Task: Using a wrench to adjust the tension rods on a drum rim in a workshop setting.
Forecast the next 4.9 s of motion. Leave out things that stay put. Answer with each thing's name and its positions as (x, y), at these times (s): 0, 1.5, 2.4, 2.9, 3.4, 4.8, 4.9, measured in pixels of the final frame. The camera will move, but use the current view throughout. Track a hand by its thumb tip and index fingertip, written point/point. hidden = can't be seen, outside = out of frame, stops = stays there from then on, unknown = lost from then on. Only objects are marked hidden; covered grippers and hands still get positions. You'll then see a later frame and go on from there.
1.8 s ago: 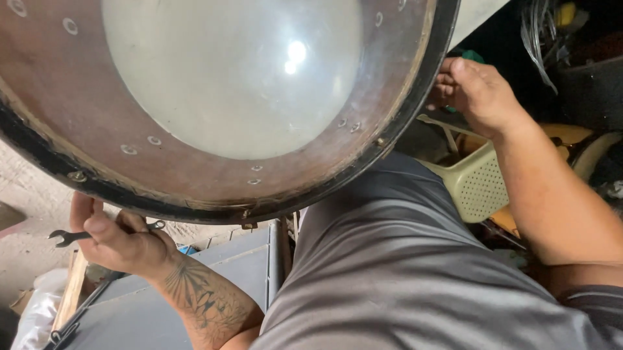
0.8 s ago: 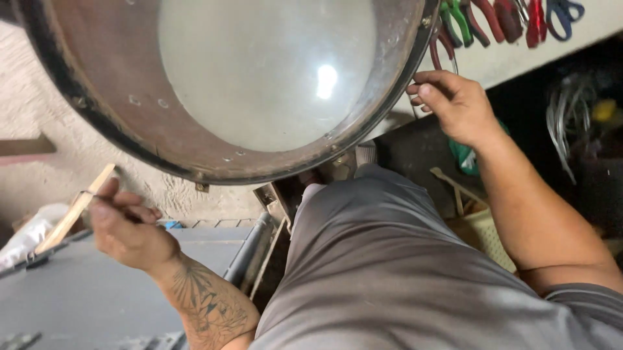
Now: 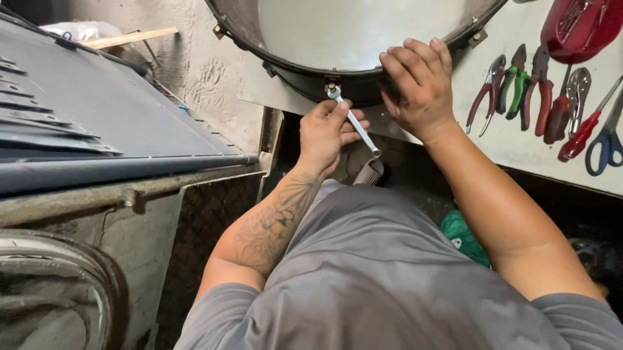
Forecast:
large drum with black rim and clear head: (355, 37) (363, 33) (373, 8) (374, 2) (362, 30) outside outside
silver combination wrench: (353, 121) (308, 98) (360, 118) (302, 100) (346, 122) outside outside
left hand: (347, 102)/(348, 109) (318, 97)/(318, 108) (351, 98)/(359, 102) (304, 97)/(299, 102) (343, 110)/(343, 116) outside outside
right hand: (380, 78)/(383, 57) (381, 83)/(384, 60) (376, 83)/(380, 60) (372, 87)/(384, 62) (376, 85)/(381, 63) (352, 63)/(405, 76) (349, 57)/(395, 66)

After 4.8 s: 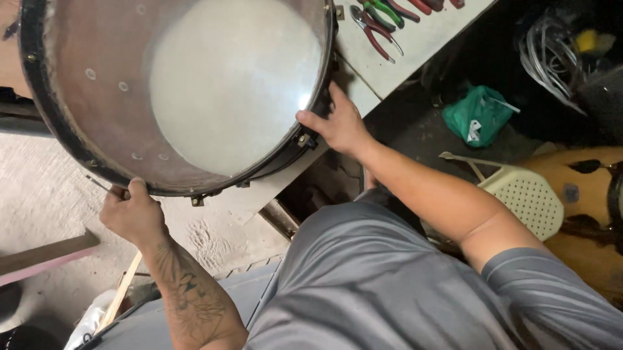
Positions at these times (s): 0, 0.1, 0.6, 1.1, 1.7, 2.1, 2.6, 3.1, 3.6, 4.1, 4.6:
large drum with black rim and clear head: (190, 86) (189, 88) (197, 95) (181, 90) (187, 97) (194, 109) (198, 129) (198, 108) (200, 95) (229, 80) (244, 67)
silver combination wrench: (109, 190) (111, 192) (161, 205) (88, 204) (90, 161) (97, 164) (92, 169) (92, 193) (131, 210) (154, 209) (178, 212)
left hand: (133, 186)/(141, 199) (139, 189)/(147, 201) (180, 189)/(177, 206) (101, 178)/(93, 177) (105, 151)/(116, 142) (112, 154)/(109, 138) (105, 160)/(121, 153) (97, 169)/(103, 167) (134, 184)/(122, 187) (157, 194)/(148, 190) (183, 186)/(181, 188)
right hand: (300, 114)/(332, 81) (296, 113)/(321, 85) (347, 57)/(359, 71) (371, 89)/(365, 88) (322, 82)/(324, 72) (323, 83)/(320, 73) (329, 81)/(326, 74) (364, 71)/(351, 73) (329, 41)/(330, 24) (358, 16)/(356, 6) (351, 9)/(339, 7)

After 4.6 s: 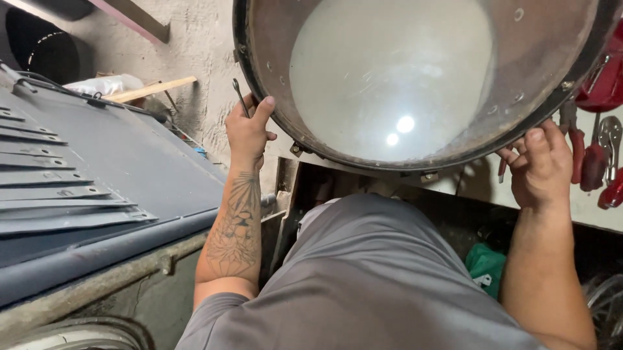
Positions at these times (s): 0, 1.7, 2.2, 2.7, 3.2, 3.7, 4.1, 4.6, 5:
large drum with black rim and clear head: (409, 73) (335, 56) (325, 58) (329, 54) (345, 69) (357, 90) (362, 96) (382, 100) (367, 98)
silver combination wrench: (245, 109) (210, 88) (187, 12) outside (255, 17) (298, 99) (338, 177) (277, 161) (223, 112)
left hand: (270, 99)/(265, 95) (238, 98)/(225, 104) (195, 32)/(193, 39) outside unknown
right hand: (533, 129)/(524, 113) (539, 64)/(558, 72) (447, 139)/(494, 126) (392, 168)/(438, 161) (409, 168)/(439, 164) (420, 171)/(445, 153) (418, 170)/(421, 159) (513, 137)/(525, 117) (418, 209)/(434, 176)

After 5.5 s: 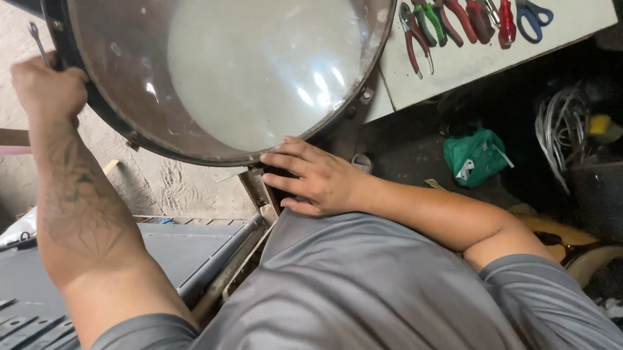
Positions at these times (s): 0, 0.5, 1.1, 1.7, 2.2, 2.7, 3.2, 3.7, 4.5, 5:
large drum with black rim and clear head: (222, 68) (246, 66) (280, 87) (288, 89) (281, 84) (247, 82) (222, 70) (243, 84) (239, 70) (251, 73)
silver combination wrench: (43, 52) (170, 82) (312, 115) (317, 118) (261, 165) (230, 157) (229, 143) (238, 150) (227, 139) (245, 137)
right hand: (281, 203)/(268, 176) (368, 73)/(366, 44) (373, 62)/(367, 53) (366, 60)/(368, 55) (362, 64)/(359, 64) (321, 94)/(322, 98) (307, 101)/(304, 94) (342, 101)/(340, 95) (323, 87)/(323, 86) (327, 88)/(330, 95)

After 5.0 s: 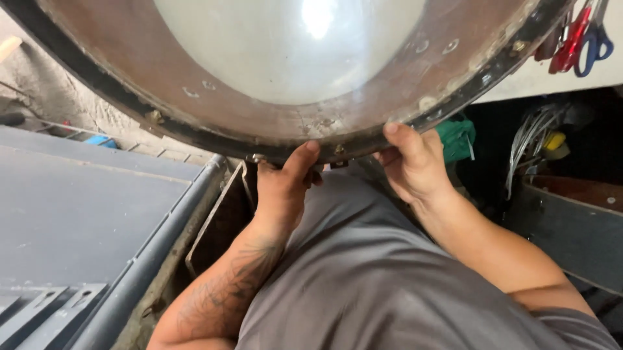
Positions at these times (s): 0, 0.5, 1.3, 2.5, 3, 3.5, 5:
large drum with black rim and clear head: (287, 66) (289, 66) (315, 83) (381, 149) (361, 161) (343, 156) (359, 166)
silver combination wrench: (265, 162) (266, 165) (258, 158) (294, 198) (285, 202) (303, 208) (356, 219)
left hand: (316, 143)/(310, 151) (315, 143)/(312, 143) (309, 140)/(306, 146) (329, 170)/(329, 191) (323, 178)/(314, 205) (327, 208)/(316, 200) (357, 207)/(355, 193)
right hand: (386, 126)/(384, 129) (391, 141)/(379, 126) (382, 133)/(343, 127) (413, 186)/(349, 149) (366, 175)/(343, 164) (366, 167)/(339, 156) (372, 177)/(357, 177)

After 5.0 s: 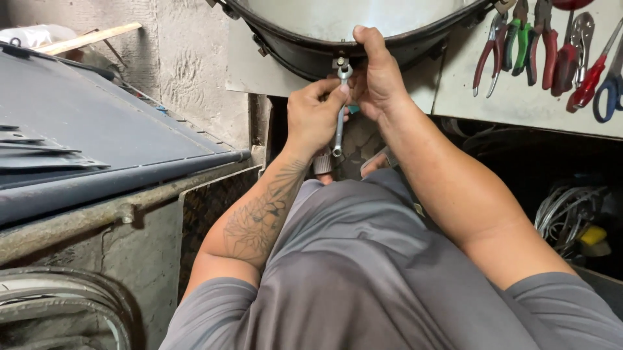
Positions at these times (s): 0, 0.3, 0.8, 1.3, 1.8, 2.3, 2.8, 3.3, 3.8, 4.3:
large drum with black rim and clear head: (350, 27) (353, 26) (358, 19) (356, 19) (358, 15) stops
silver combination wrench: (341, 111) (353, 105) (314, 71) (335, 103) (326, 105) (365, 97) (308, 60) (357, 103) (359, 100) (325, 106)
left hand: (343, 86)/(346, 84) (351, 78)/(349, 81) (316, 75)/(314, 69) (344, 81)/(342, 81) (333, 84)/(331, 82) (355, 70)/(353, 84) (301, 72)/(302, 68) (354, 79)/(350, 84) (354, 73)/(348, 81) (330, 90)/(330, 89)

